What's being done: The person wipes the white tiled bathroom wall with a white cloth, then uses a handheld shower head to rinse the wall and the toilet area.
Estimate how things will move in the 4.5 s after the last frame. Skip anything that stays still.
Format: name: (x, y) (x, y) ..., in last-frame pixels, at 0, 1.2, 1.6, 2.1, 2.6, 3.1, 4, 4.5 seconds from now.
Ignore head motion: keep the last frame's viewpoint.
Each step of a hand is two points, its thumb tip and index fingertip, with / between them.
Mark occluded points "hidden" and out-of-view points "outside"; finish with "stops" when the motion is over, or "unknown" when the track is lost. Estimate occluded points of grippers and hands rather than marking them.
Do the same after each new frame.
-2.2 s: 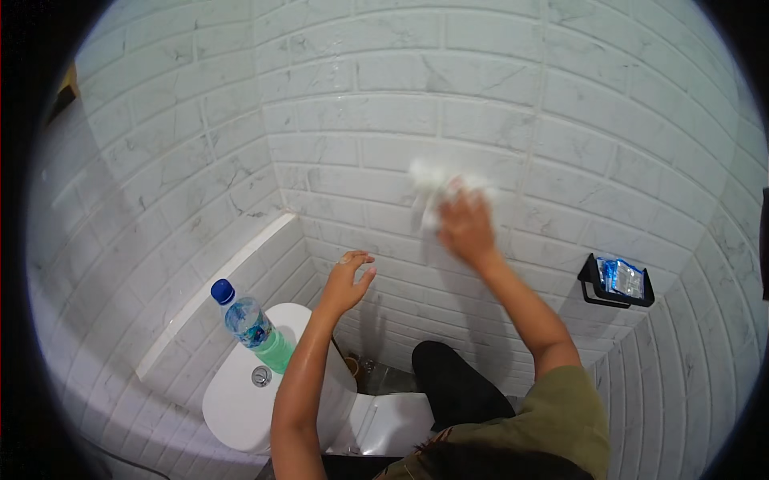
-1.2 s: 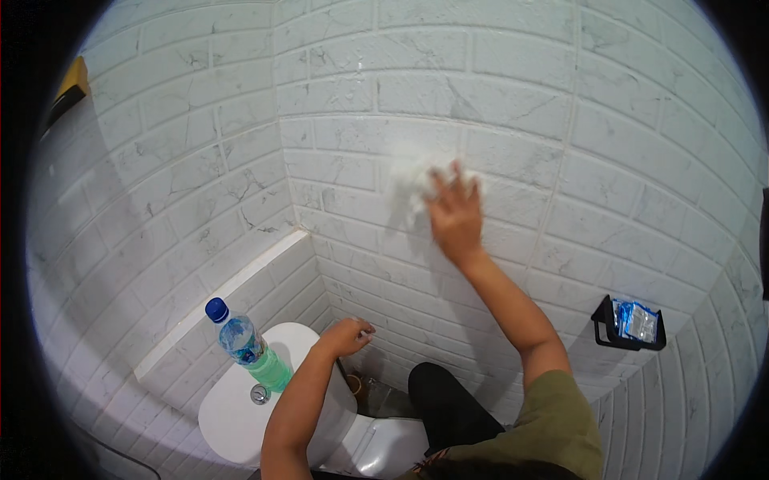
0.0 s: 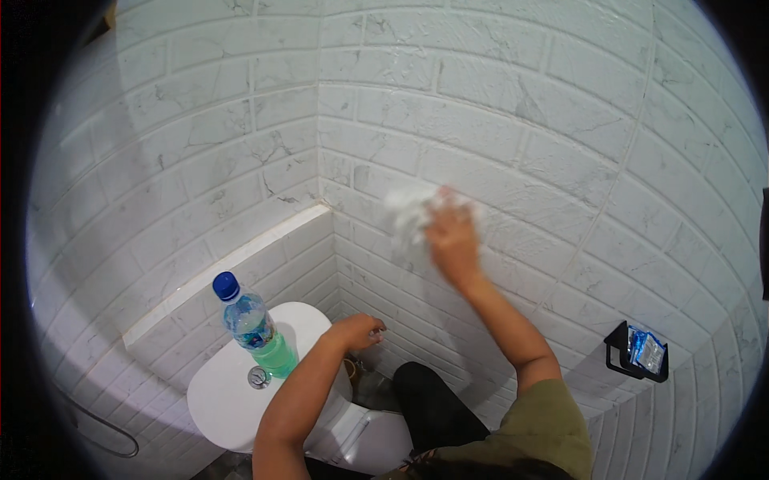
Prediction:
white cloth: (423, 214) (410, 327) (359, 245) (340, 239) (397, 293) (439, 335) (457, 323) (426, 253)
right hand: (431, 233)/(428, 226) (410, 336)/(409, 333) (366, 264)/(363, 257) (351, 248)/(344, 240) (406, 302)/(397, 293) (451, 345)/(450, 340) (467, 336)/(462, 326) (430, 274)/(430, 268)

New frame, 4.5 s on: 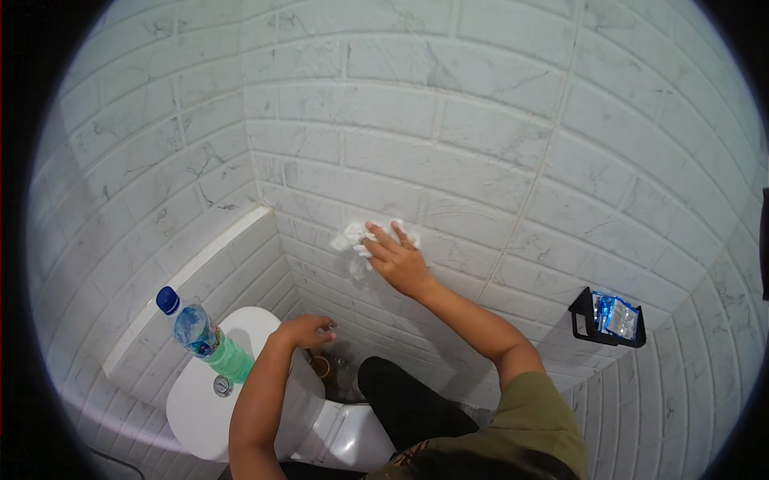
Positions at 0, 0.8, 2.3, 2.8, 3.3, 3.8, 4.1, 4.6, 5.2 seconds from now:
white cloth: (367, 240) (432, 133) (305, 123) (335, 303) (335, 319) (310, 199) (341, 297) (450, 219) (483, 224)
left hand: (334, 338)/(332, 326) (341, 332)/(338, 317) (342, 342)/(338, 328) (345, 347)/(340, 337) (347, 350)/(340, 343) (343, 350)/(336, 343) (345, 347)/(339, 335) (339, 339)/(338, 326) (329, 336)/(327, 325)
right hand: (374, 261)/(373, 254) (448, 146)/(439, 136) (308, 143)/(299, 130) (336, 315)/(332, 308) (336, 324)/(331, 316) (317, 216)/(304, 202) (348, 306)/(341, 301) (442, 244)/(433, 221) (487, 238)/(479, 223)

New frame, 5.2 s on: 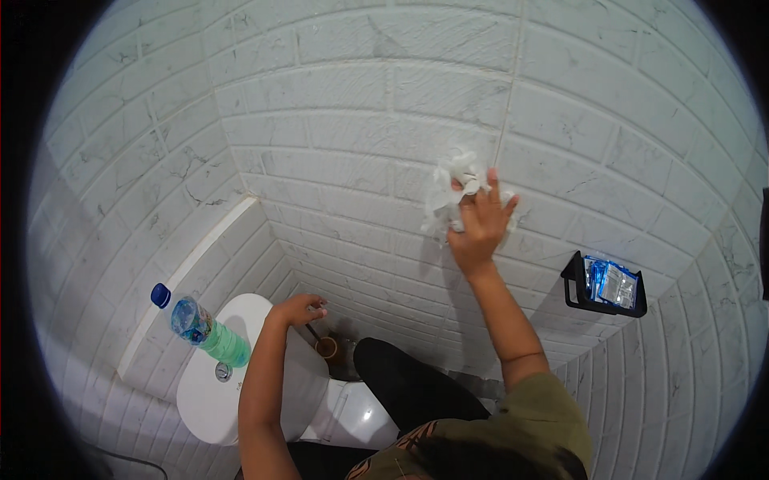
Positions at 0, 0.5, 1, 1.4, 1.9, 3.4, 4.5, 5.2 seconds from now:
white cloth: (459, 190) (340, 290) (301, 204) (387, 171) (257, 149) (244, 168) (324, 248) (356, 244)
left hand: (324, 314)/(323, 303) (322, 298)/(339, 291) (295, 211)/(278, 193) (395, 165)/(385, 131) (272, 152)/(234, 149) (257, 171)/(240, 161) (331, 250)/(313, 228) (345, 301)/(336, 254)
right hand: (465, 204)/(454, 188) (342, 313)/(341, 284) (356, 317)/(357, 300) (327, 345)/(327, 342) (323, 343)/(325, 344) (326, 351)/(326, 354) (328, 348)/(328, 354) (365, 244)/(358, 227)

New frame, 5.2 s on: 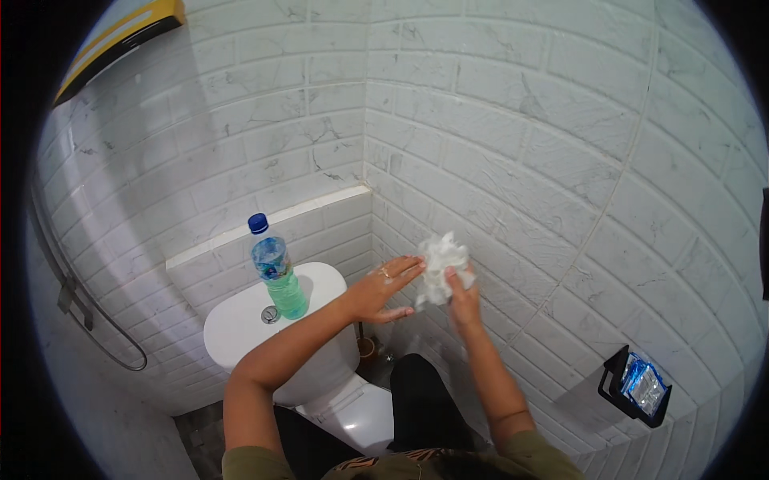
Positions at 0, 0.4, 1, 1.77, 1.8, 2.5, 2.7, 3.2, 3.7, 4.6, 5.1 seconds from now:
white cloth: (442, 265) (544, 147) (459, 275) (435, 320) (434, 316) (398, 315) (377, 264) (394, 327) (404, 330) (441, 359) (455, 346)
left hand: (410, 309)/(423, 266) (379, 299)/(396, 273) (370, 326)/(381, 308) (369, 336)/(378, 320) (369, 338)/(377, 323) (372, 354)/(377, 341) (371, 357)/(375, 343) (374, 356)/(379, 344) (371, 353)/(377, 341) stops
right hand: (451, 268)/(449, 252) (533, 175)/(535, 139) (466, 293)/(453, 284) (438, 330)/(430, 323) (436, 331)/(428, 325) (393, 326)/(390, 318) (375, 279)/(373, 269) (392, 338)/(388, 331) (406, 345)/(405, 337) (442, 372)/(440, 361) (456, 364)/(452, 353)

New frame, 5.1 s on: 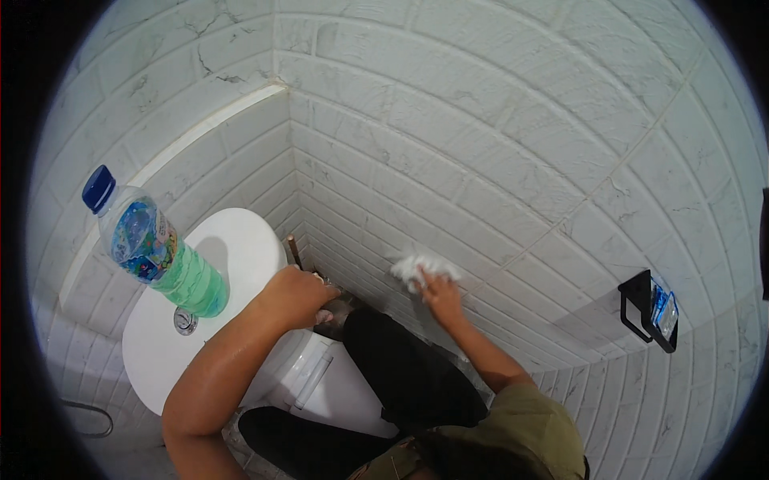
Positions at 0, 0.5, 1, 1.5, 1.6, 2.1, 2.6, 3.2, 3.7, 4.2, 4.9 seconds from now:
white cloth: (421, 270) (515, 222) (445, 265) (397, 224) (401, 208) (375, 158) outside outside (455, 86) (505, 26) (408, 188)
left hand: (327, 320)/(328, 297) (323, 318)/(326, 297) (323, 319)/(321, 299) (326, 319)/(332, 294) (330, 320)/(334, 293) (332, 322)/(337, 296) (336, 323)/(343, 299) (334, 320)/(340, 294) (367, 349)/(378, 284) unknown
right hand: (426, 291)/(419, 279) (501, 250)/(499, 229) (456, 280)/(442, 266) (415, 243)/(393, 232) (425, 228)/(402, 212) (394, 179)/(373, 165) (361, 6)/outside unknown

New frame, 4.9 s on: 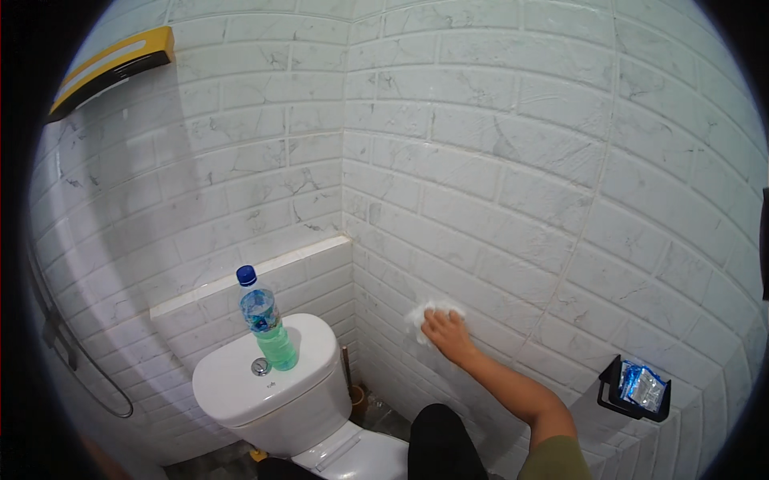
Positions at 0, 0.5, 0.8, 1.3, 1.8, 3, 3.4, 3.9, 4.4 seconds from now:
white cloth: (430, 318) (426, 275) (407, 324) (369, 298) (370, 354) (408, 392) (476, 338) (455, 395) (446, 328)
right hand: (434, 325)/(429, 319) (436, 293)/(429, 284) (418, 336)/(411, 328) (374, 314)/(370, 304) (372, 367)/(366, 357) (411, 400)/(405, 391) (477, 358)/(468, 346) (459, 410)/(456, 402) (450, 345)/(447, 333)

